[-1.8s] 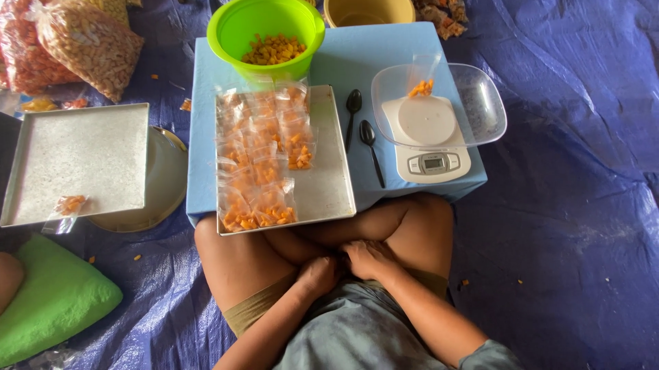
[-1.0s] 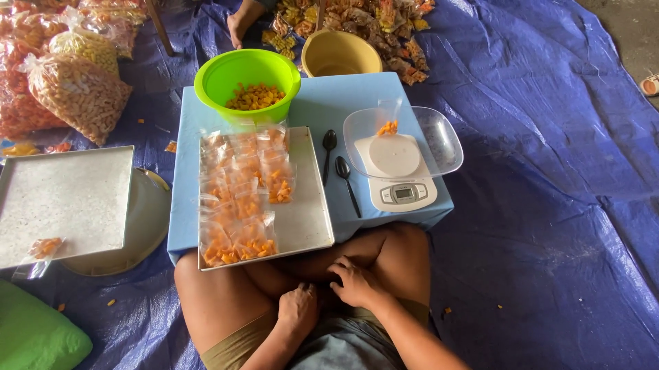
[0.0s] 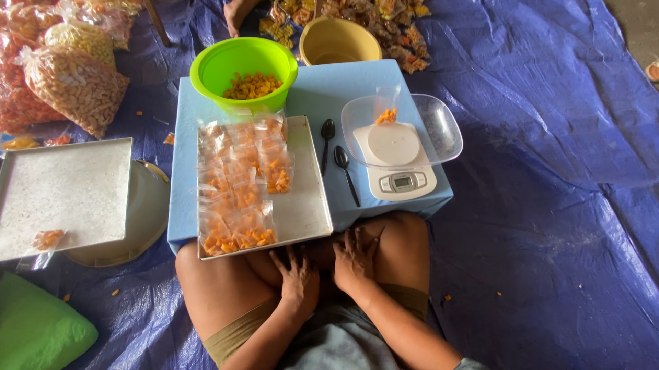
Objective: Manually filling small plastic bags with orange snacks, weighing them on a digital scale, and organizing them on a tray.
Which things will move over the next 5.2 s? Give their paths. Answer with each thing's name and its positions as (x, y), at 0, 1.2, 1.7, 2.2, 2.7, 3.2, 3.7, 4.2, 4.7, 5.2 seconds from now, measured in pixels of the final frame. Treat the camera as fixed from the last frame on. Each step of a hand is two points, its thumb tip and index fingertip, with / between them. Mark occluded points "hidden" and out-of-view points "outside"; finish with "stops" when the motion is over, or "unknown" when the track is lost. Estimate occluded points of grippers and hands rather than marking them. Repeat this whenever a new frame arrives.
small clear bag of orange snacks: (386, 113) (383, 114) (393, 120) (311, 149) (281, 179) (287, 191) (288, 199) (279, 193) (274, 192) (280, 191)
left hand: (314, 281)/(310, 264) (330, 287)/(333, 283) (330, 287)/(333, 282) (332, 287)/(334, 283) (332, 286)/(334, 284) (335, 286)/(336, 284) (336, 286)/(337, 284) (316, 300)/(314, 299) (172, 288)/(172, 282) (85, 270)/(82, 267)
right hand: (339, 261)/(338, 245) (392, 94)/(402, 79) (392, 95)/(392, 98) (318, 124)/(317, 120) (294, 158)/(298, 149) (293, 168)/(292, 172) (289, 204)/(289, 183) (282, 197)/(295, 169) (282, 201)/(285, 182) (276, 187)/(278, 174)

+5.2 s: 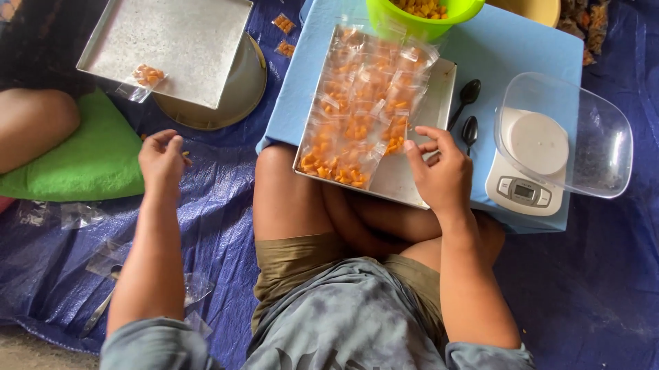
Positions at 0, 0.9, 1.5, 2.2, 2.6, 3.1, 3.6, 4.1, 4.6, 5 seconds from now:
small clear bag of orange snacks: (147, 77) (168, 100) (424, 211) (586, 153) (559, 119) (572, 118) (572, 118) (572, 118) (540, 117) (553, 108)
left hand: (176, 139)/(174, 134) (160, 95)/(158, 91) (386, 205)/(394, 201) (450, 252)/(474, 235) (386, 271)/(393, 263) (386, 266)/(376, 260) (392, 264)/(380, 257) (392, 262)/(383, 256) (387, 264)/(381, 260) (387, 265)/(382, 262)
right hand: (410, 146)/(418, 132) (487, 180)/(490, 173) (459, 223)/(476, 189) (603, 152)/(606, 150) (586, 107)/(601, 98) (458, 227)/(457, 222) (394, 221)/(395, 221) (440, 228)/(437, 221) (535, 110)/(559, 133) (538, 116)/(562, 114)

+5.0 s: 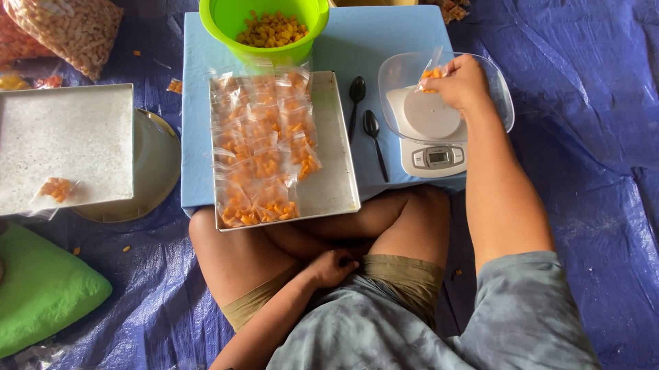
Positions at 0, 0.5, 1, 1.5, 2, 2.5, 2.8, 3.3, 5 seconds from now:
small clear bag of orange snacks: (432, 74) (338, 8) (305, 13) (303, 19) (304, 21) (293, 21) (294, 21) (308, 27) (466, 85)
right hand: (425, 84)/(444, 76) (335, 11)/(334, 5) (299, 15)/(306, 14) (307, 2)/(308, 14) (305, 0)/(305, 9) (286, 4)/(290, 9) (290, 5)/(292, 11) outside/(305, 3) outside

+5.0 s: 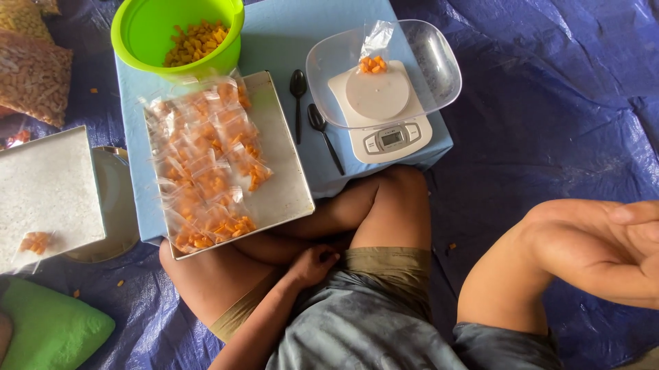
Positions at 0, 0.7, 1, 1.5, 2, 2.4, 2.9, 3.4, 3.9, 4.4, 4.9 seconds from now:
small clear bag of orange snacks: (374, 60) (374, 60) (380, 64) (300, 104) (253, 191) (254, 176) (249, 173) (243, 178) stops
left hand: (335, 258)/(333, 255) (336, 258)/(335, 256) (337, 258)/(337, 256) (341, 256)/(343, 253) (343, 256)/(344, 253) (343, 257)/(343, 255) (332, 266)/(334, 261) (104, 284)/(93, 278) (53, 263)/(22, 266) (59, 255)/(51, 256) (35, 257)/(34, 254)
right hand: outside/(627, 244) (448, 53)/(458, 39) (393, 58)/(406, 37) (316, 95)/(312, 79) (256, 193)/(256, 165) (258, 190)/(240, 143) (257, 188)/(253, 130) (333, 188)/(328, 188) (368, 188)/(366, 186) (370, 197)/(366, 189) (365, 199)/(361, 187)

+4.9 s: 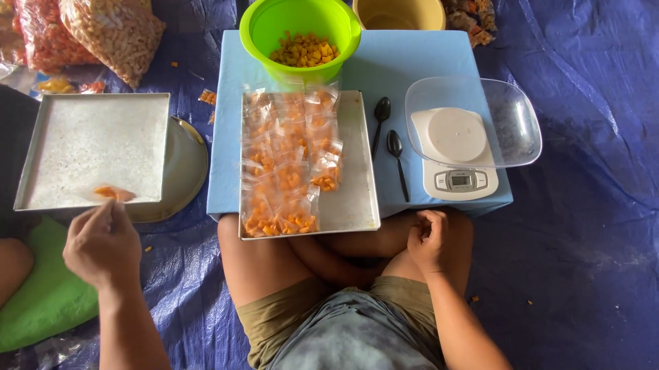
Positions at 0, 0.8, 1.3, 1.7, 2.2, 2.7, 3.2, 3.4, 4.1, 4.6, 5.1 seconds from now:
small clear bag of orange snacks: (111, 193) (245, 241) (355, 256) (365, 254) (368, 240) (397, 227) (460, 96) stops
left hand: (112, 205)/(113, 201) (225, 250)/(230, 237) (351, 257)/(341, 252) (351, 249)/(352, 248) (365, 261)/(362, 208) (370, 249)/(368, 209) (350, 295)/(352, 288) (351, 294)/(351, 288) (345, 294)/(362, 293) (349, 283)/(353, 274) (352, 281)/(350, 277)
right hand: (418, 226)/(419, 214) (431, 225)/(433, 213) (370, 254)/(373, 212) (352, 272)/(358, 239) (366, 243)/(369, 234) (406, 211)/(403, 214) (479, 81)/(480, 85) (475, 80)/(477, 82) (503, 135)/(511, 112) (411, 233)/(417, 227) (355, 258)/(356, 247)

